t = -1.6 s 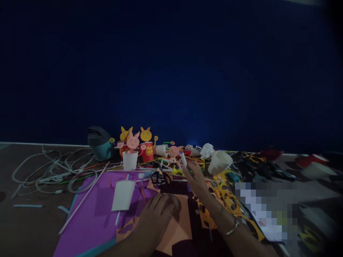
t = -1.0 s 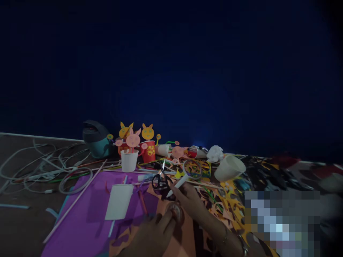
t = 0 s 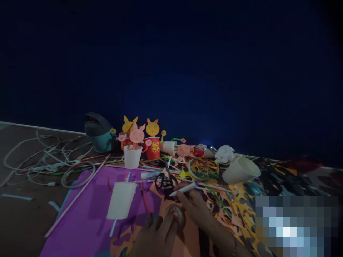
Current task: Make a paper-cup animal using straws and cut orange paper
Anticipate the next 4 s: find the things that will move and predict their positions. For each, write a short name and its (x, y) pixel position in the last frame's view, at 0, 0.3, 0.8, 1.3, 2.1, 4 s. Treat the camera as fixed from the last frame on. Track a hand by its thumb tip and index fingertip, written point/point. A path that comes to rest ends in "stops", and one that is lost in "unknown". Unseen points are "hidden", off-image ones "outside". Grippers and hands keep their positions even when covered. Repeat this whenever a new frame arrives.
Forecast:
white marker with purple end: (184, 189) (184, 191) (168, 190) (164, 192) (169, 187) (199, 224)
left hand: (166, 233)/(175, 220) (168, 235)/(177, 220) (172, 240)/(176, 226) (170, 239)/(177, 225) (169, 236)/(180, 218) (161, 226)/(174, 217)
right hand: (178, 191)/(174, 192) (178, 192)/(174, 193) (163, 197)/(165, 204) (161, 201)/(166, 207) (166, 194)/(168, 199) (195, 225)/(186, 210)

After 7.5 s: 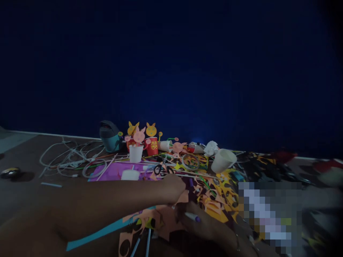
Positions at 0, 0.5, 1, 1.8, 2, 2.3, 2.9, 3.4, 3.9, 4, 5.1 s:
white marker with purple end: (190, 216) (191, 188) (187, 176) (194, 182) (194, 186) (194, 188) (186, 198) (185, 196) (185, 197) (185, 196) (189, 200)
round metal bearing ring: hidden hidden hidden hidden (166, 198) (169, 197) (176, 193) stops
partly cut orange paper sheet: (165, 218) (177, 214) (185, 208) (184, 209) (167, 183) stops
left hand: (172, 201)/(176, 196) (178, 201)/(172, 194) (175, 193)/(174, 196) (169, 200)/(170, 195) (163, 203)/(169, 185) (180, 220)/(187, 205) (167, 198)/(172, 186) (173, 210)/(177, 206) (170, 210)/(176, 203) (171, 208)/(176, 198) (177, 197)/(176, 184)
right hand: (179, 215)/(178, 225) (182, 196)/(185, 201) (181, 184)/(181, 187) (193, 173)/(183, 174) (192, 177)/(183, 178) (191, 176)/(183, 178) (185, 206)/(178, 184) (183, 201)/(178, 183) (186, 205)/(178, 184) (186, 206)/(178, 183) (183, 196)/(180, 197)

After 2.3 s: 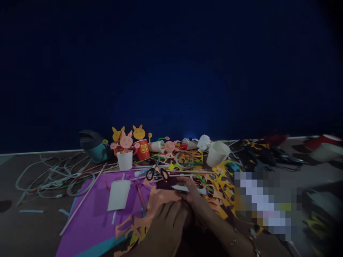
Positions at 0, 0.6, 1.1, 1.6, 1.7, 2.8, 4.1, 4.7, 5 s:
white marker with purple end: (189, 189) (182, 202) (181, 200) (182, 201) (181, 200) (185, 204) (180, 182) (178, 209) (172, 190)
round metal bearing ring: (164, 204) (171, 199) (172, 196) stops
left hand: (178, 227)/(184, 209) (161, 207)/(165, 192) (169, 218)/(174, 212) (167, 217)/(172, 209) (167, 215)/(172, 203) (173, 202)/(170, 188) (171, 202)/(170, 194) (166, 204)/(168, 195) (168, 206)/(169, 189)
right hand: (185, 177)/(178, 180) (182, 211)/(172, 188) (180, 205)/(172, 187) (183, 209)/(172, 188) (183, 210)/(172, 187) (178, 200)/(176, 202) (175, 188)/(176, 190) (173, 201)/(171, 200) (170, 191)/(170, 193)

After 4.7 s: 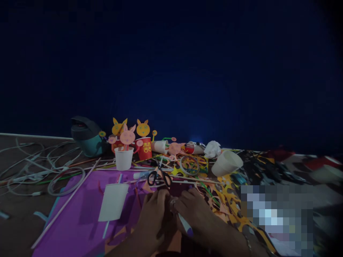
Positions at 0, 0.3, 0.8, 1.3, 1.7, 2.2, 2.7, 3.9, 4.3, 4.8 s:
white marker with purple end: (184, 224) (177, 200) (197, 207) (198, 204) (190, 204) (190, 212) (202, 231) (185, 201) (192, 207) (185, 235)
round metal bearing ring: (174, 206) (175, 206) (178, 207) (179, 210) (180, 211) (177, 218) (179, 217) (181, 220) (178, 217) (179, 217)
left hand: (168, 215)/(172, 205) (170, 217)/(172, 198) (179, 213)/(172, 197) (164, 227)/(174, 209) (165, 249)/(171, 241) (170, 235)/(172, 200) (181, 229)/(180, 210) (184, 228)/(178, 211) (178, 230)/(178, 210) (174, 223)/(174, 215)
right hand: (177, 214)/(175, 212) (175, 201)/(175, 203) (189, 209)/(180, 195) (195, 215)/(188, 190) (184, 215)/(183, 192) (189, 228)/(185, 197) (193, 222)/(191, 225) (182, 208)/(184, 211) (186, 208)/(186, 212) (179, 228)/(176, 221)

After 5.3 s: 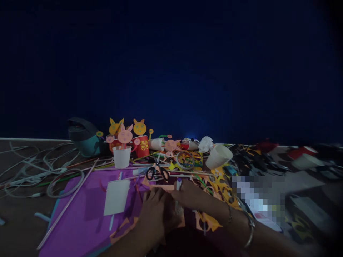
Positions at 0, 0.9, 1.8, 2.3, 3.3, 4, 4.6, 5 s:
white marker with purple end: (178, 186) (183, 200) (203, 195) (200, 208) (199, 208) (198, 204) (198, 205) (200, 207)
round metal bearing ring: (177, 208) (179, 204) (183, 177) stops
left hand: (178, 219)/(173, 204) (165, 217)/(167, 189) (181, 244)/(179, 221) (179, 243)/(175, 219) (180, 241)/(176, 221) stops
right hand: (175, 194)/(181, 199) (183, 212)/(175, 191) (193, 185)/(193, 196) (188, 203)/(193, 207) (187, 205)/(192, 210) (186, 198)/(192, 204) (186, 198)/(191, 204) (189, 200)/(194, 206)

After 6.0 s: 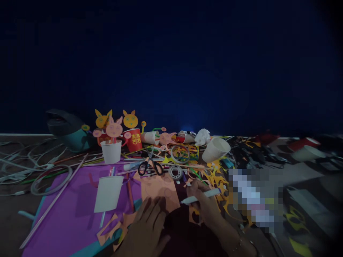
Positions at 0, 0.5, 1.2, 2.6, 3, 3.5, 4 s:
white marker with purple end: (201, 196) (186, 205) (185, 205) (184, 203) (187, 205) (196, 197) (204, 191)
left hand: (169, 231)/(168, 211) (164, 224)/(162, 223) (163, 227)/(161, 226) (163, 225)/(162, 223) (162, 226)/(160, 226) (159, 219)/(160, 219) (167, 212)/(168, 203)
right hand: (190, 186)/(195, 196) (176, 202)/(181, 206) (175, 203)/(180, 208) (172, 198)/(176, 203) (177, 202)/(181, 205) (189, 185)/(187, 197) (198, 186)/(194, 185)

